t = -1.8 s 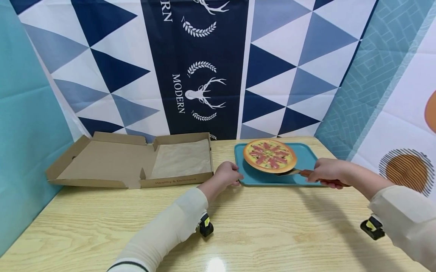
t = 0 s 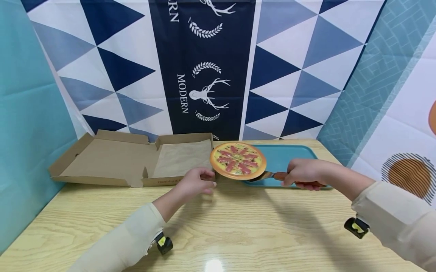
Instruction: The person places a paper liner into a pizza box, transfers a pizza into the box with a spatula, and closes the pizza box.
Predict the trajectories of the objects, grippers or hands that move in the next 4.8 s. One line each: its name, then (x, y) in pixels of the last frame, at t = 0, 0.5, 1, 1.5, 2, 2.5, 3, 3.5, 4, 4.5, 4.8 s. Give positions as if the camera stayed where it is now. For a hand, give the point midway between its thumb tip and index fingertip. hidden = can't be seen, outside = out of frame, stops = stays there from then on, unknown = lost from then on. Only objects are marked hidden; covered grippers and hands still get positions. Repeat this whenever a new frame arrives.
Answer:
toy pizza: (238, 160) (231, 161) (223, 160) (220, 159) (215, 159) (210, 155) (203, 153) (197, 152) (191, 152) (189, 156) (189, 156)
metal spatula with wooden handle: (268, 175) (261, 175) (254, 173) (249, 172) (245, 171) (238, 167) (229, 164) (222, 161) (215, 160) stops
left hand: (222, 180) (210, 179) (193, 174) (179, 169) (163, 167) (153, 169) (153, 172) stops
right hand: (293, 188) (285, 187) (279, 185) (272, 184) (269, 181) (261, 178) (250, 173) (240, 167) (231, 165) (227, 165) (225, 165)

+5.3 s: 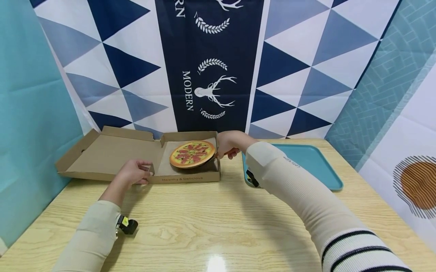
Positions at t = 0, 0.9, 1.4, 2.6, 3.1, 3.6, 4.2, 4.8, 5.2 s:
metal spatula with wooden handle: (216, 156) (213, 149) (212, 147) (216, 153) (218, 154) (221, 154) (225, 153) stops
right hand: (228, 159) (225, 149) (226, 143) (237, 143) (240, 143) (243, 142) (245, 138) (238, 133) (238, 132)

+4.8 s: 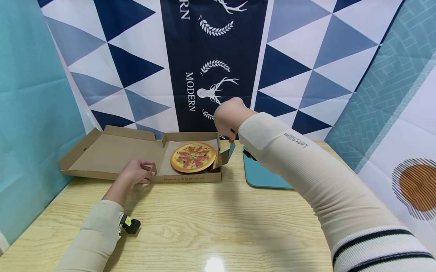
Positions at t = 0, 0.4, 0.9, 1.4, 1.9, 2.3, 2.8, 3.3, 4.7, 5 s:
metal spatula with wooden handle: (228, 153) (228, 153) (233, 151) (247, 150) (261, 156) (268, 160) (284, 163) (299, 164) (330, 172) (332, 172)
left hand: (161, 170) (161, 169) (161, 170) (161, 170) (161, 171) (160, 170) (160, 169) (172, 164) (210, 186) (212, 188)
right hand: (241, 134) (241, 133) (251, 127) (273, 139) (280, 154) (286, 163) (298, 168) (309, 171) (341, 179) (345, 179)

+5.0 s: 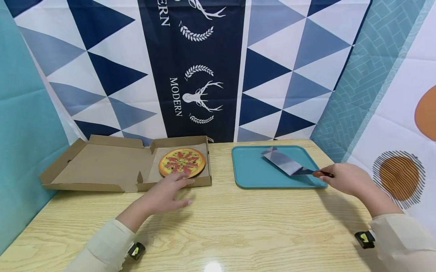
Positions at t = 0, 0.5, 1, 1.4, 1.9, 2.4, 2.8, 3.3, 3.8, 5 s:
metal spatula with wooden handle: (302, 172) (310, 172) (312, 174) (316, 174) stops
left hand: (199, 191) (200, 193) (202, 193) (195, 187) (186, 185) (174, 183) (162, 178) (151, 179) (134, 185) (84, 181)
right hand: (327, 175) (332, 178) (335, 180) (329, 174) (290, 164) (259, 165) (243, 164) (231, 165) (220, 165) (216, 165)

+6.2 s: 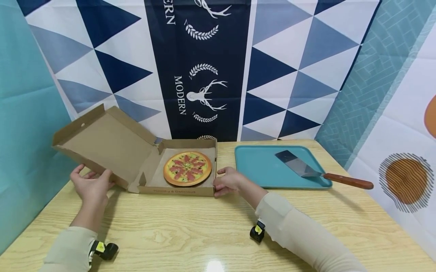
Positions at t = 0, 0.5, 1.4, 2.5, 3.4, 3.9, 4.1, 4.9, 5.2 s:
toy pizza: (187, 168) (187, 173) (188, 178) (188, 178) (189, 180) (188, 181) (188, 182) stops
cardboard pizza box: (146, 159) (153, 156) (160, 157) (160, 156) (164, 157) (167, 157) (168, 157) (173, 157) (177, 157)
left hand: (105, 167) (115, 161) (125, 155) (126, 156) (130, 151) (134, 149) (136, 148) (141, 144) (144, 142)
right hand: (221, 178) (219, 187) (215, 197) (231, 155) (236, 162) (238, 167) (238, 168) (240, 175) (242, 177)

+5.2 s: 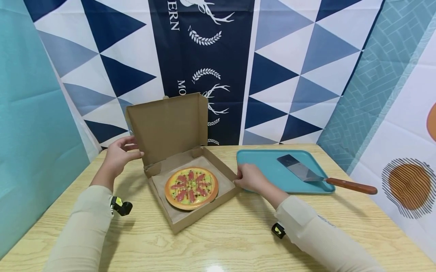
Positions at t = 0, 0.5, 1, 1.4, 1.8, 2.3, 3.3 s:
cardboard pizza box: (180, 160) (185, 159) (190, 158) (194, 158) stops
left hand: (147, 145) (153, 141) (160, 140) (166, 139) (169, 139) stops
right hand: (244, 181) (247, 183) (248, 187) (248, 190) (248, 193) (246, 194) (245, 149)

